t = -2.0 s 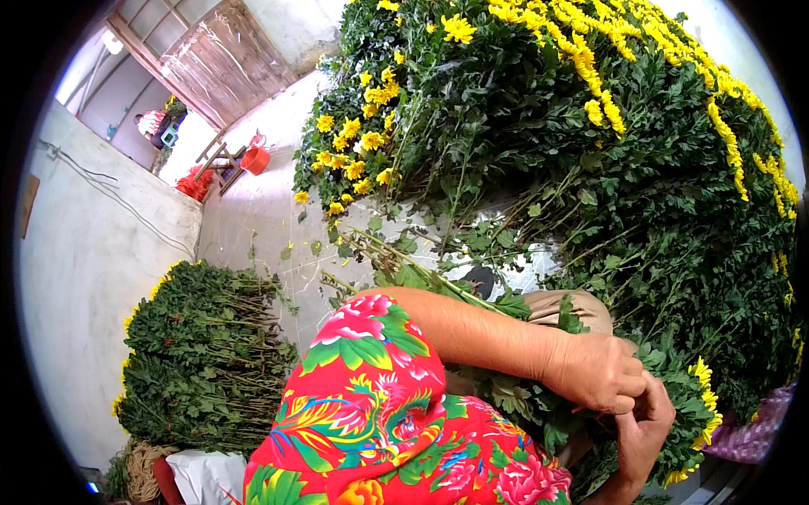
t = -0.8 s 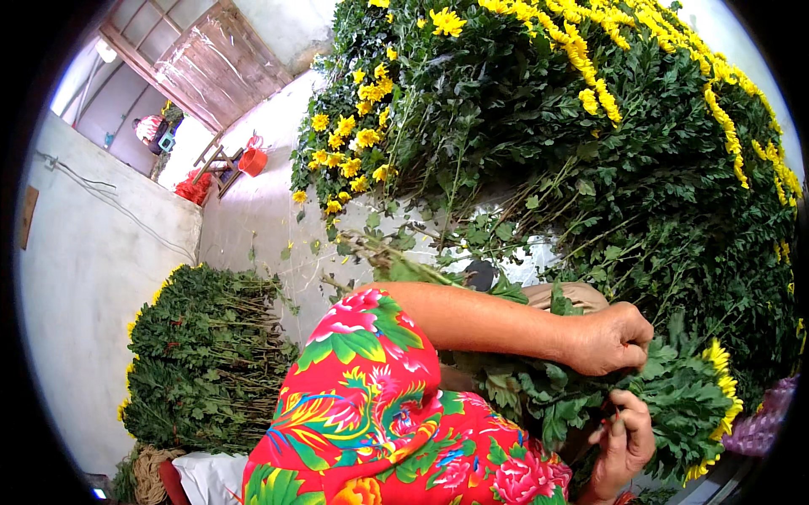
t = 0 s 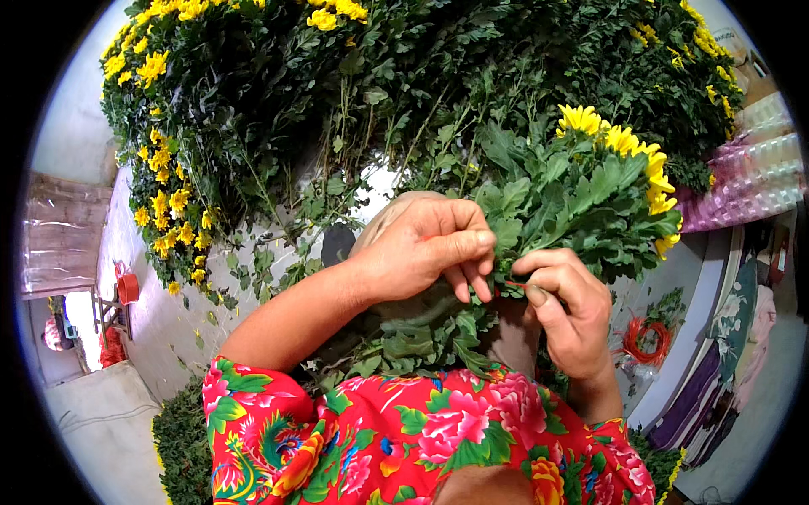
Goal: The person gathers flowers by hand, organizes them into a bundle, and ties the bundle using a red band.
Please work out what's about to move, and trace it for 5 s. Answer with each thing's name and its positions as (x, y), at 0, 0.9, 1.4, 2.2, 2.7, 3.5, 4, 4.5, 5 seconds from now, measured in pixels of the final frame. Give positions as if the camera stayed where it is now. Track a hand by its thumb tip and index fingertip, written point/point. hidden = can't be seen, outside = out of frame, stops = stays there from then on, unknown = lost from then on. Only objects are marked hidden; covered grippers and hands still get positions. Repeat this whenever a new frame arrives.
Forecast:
bundle of yellow chrysanthemums: (537, 234) (531, 226) (520, 192) (492, 191) (478, 175) (663, 488) (645, 461) stops
red tying band: (511, 284) (480, 277) (477, 279) (461, 275) (444, 245) (681, 499) (641, 448) hidden hidden
left hand: (491, 239)/(484, 254) (467, 280)/(469, 282) (471, 269)/(490, 278) (426, 302)/(450, 287) (440, 295)/(476, 195) (590, 132)/(606, 108) (454, 83)/(455, 71) (416, 213)/(420, 180) (396, 228)/(407, 196)
right hand: (534, 293)/(536, 289) (510, 307)/(512, 294) (503, 268)/(493, 258) (474, 259)/(484, 249) (455, 369)/(458, 356) (663, 481)/(666, 499) (594, 474)/(604, 492) (616, 439)/(630, 446) (577, 230)/(580, 216)

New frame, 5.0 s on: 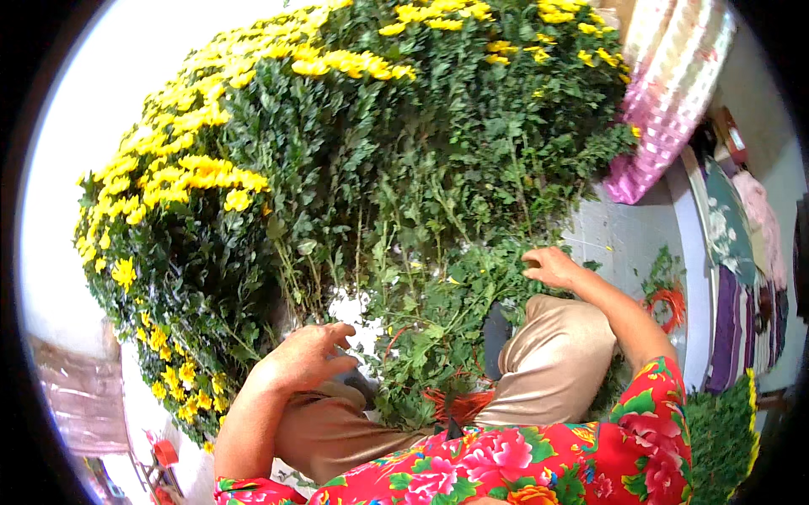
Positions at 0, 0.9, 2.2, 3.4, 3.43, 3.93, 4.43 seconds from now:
bunch of leafy yellow chrysanthemums: hidden (421, 181) (474, 136) (500, 287) (500, 286) (493, 282) (485, 294)
left hand: (350, 363)/(350, 333) (386, 275)/(377, 261) (380, 190)/(365, 178) (476, 290)/(485, 296) (475, 290)/(484, 295) (478, 282)/(480, 284) (466, 288)/(480, 289)
right hand: (527, 274)/(525, 259) (437, 221)/(451, 203) (528, 206)/(533, 175) (514, 319)/(515, 305) (515, 316)/(517, 302) (523, 310)/(519, 294) (508, 302)/(507, 288)

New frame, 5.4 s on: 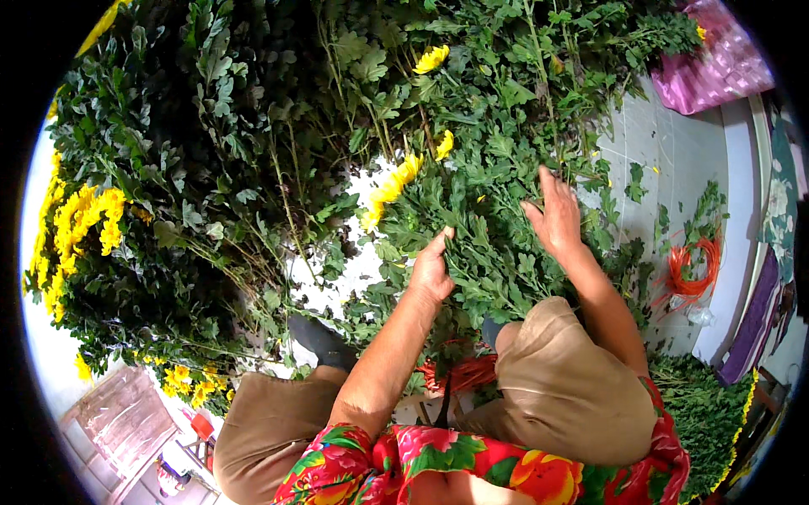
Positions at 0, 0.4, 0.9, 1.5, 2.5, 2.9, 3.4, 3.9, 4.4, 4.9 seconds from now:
bunch of leafy yellow chrysanthemums: (474, 246) (466, 245) (469, 249) (470, 251) (465, 260) (466, 252) (460, 237) (474, 212) (458, 223) (444, 252)
left hand: (449, 227)/(467, 222) (441, 220)/(461, 212) (449, 229)/(470, 221) (451, 231)/(472, 225) (432, 232)/(452, 228) (436, 229)/(453, 226) (432, 216)/(454, 210) (436, 210)/(450, 206) (431, 213)/(444, 211) (413, 241)/(428, 234)
right hand: (535, 199)/(542, 177) (563, 237)/(565, 218) (535, 227)/(537, 207) (553, 201)/(566, 173) (552, 167)/(557, 155) (538, 64)/(550, 51) (616, 208)/(620, 189) (550, 281)/(549, 257) (513, 255)/(510, 241) (495, 265)/(495, 243)

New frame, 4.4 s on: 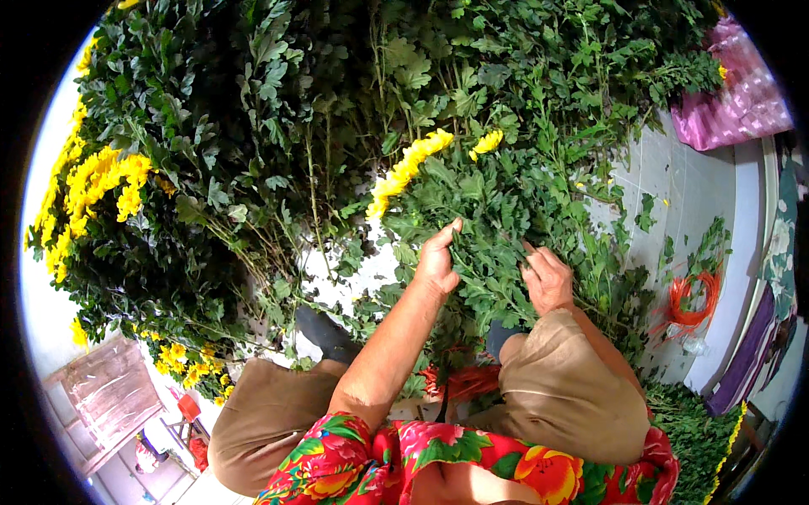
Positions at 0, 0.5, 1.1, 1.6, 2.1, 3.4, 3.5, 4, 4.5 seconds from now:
bunch of leafy yellow chrysanthemums: (480, 234) (463, 260) (467, 249) (473, 242) (479, 238) (473, 239) (470, 241) (468, 248) (473, 242)
left hand: (456, 221)/(468, 220) (435, 246)/(449, 240) (443, 231)/(460, 225) (442, 214)/(465, 210) (446, 208)/(479, 207) (461, 224)/(465, 221) (458, 224)/(464, 223) (451, 230)/(456, 232) (459, 228)/(464, 230)
right hand: (528, 269)/(527, 256) (509, 278)/(512, 256) (557, 241)/(568, 204) (538, 261)/(539, 223) (570, 209)/(559, 157) (498, 292)/(487, 256) (502, 269)/(495, 238) (540, 73)/(570, 54) (502, 93)/(541, 62)

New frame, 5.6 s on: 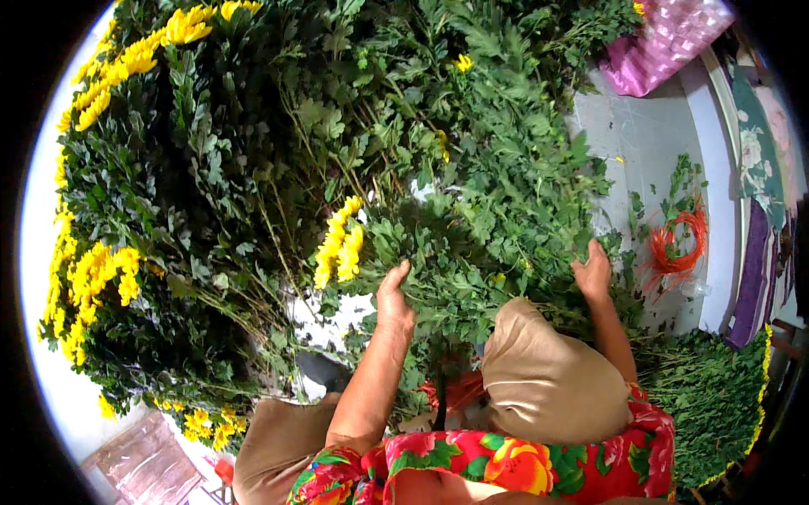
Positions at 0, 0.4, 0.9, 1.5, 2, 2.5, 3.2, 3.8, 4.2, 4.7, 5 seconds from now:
bunch of leafy yellow chrysanthemums: (430, 271) (431, 266) (429, 256) (429, 252) (430, 255) (435, 254) (422, 235) (429, 247) (425, 256) (427, 250) (429, 239)
left hand: (405, 264)/(409, 264) (409, 259)/(411, 261) (413, 252)/(415, 254) (414, 258)/(421, 253) (418, 260)/(436, 252) (413, 248)/(420, 246) (416, 235)/(427, 229) (404, 254)/(418, 244) (406, 247)/(412, 244) (408, 250)/(414, 244) (410, 238)/(420, 231)
right hand: (574, 262)/(590, 240) (525, 214)/(529, 190) (549, 237)/(545, 211) (491, 284)/(476, 256) (473, 311)/(475, 277) (540, 132)/(559, 107) (528, 276)/(511, 244) (514, 291)/(482, 268) (519, 178)/(525, 154) (546, 214)/(547, 194) (501, 273)/(500, 207)

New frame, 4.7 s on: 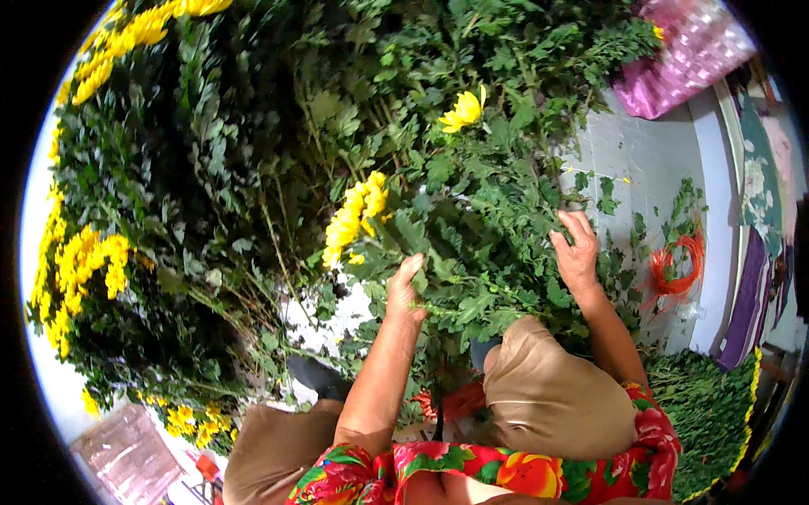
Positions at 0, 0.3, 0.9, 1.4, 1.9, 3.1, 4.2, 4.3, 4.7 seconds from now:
bunch of leafy yellow chrysanthemums: (436, 259) (440, 248) (447, 248) (439, 263) (418, 281) (355, 320) (198, 382) (217, 389) (206, 375)
left hand: (417, 257)/(423, 251) (421, 245)/(430, 238) (433, 253)/(440, 248) (419, 265)/(429, 260) (402, 277)/(411, 275) (351, 323)/(361, 312) (223, 365)/(227, 342) (210, 373)/(209, 346) (209, 375)/(208, 347)
right hand: (559, 232)/(562, 212) (512, 289)/(518, 223) (529, 270)/(522, 222) (531, 239)/(532, 201) (478, 224)/(472, 194) (165, 123)/(191, 98) (209, 464)/(181, 409) (232, 433)/(209, 397) (235, 409)/(199, 385)

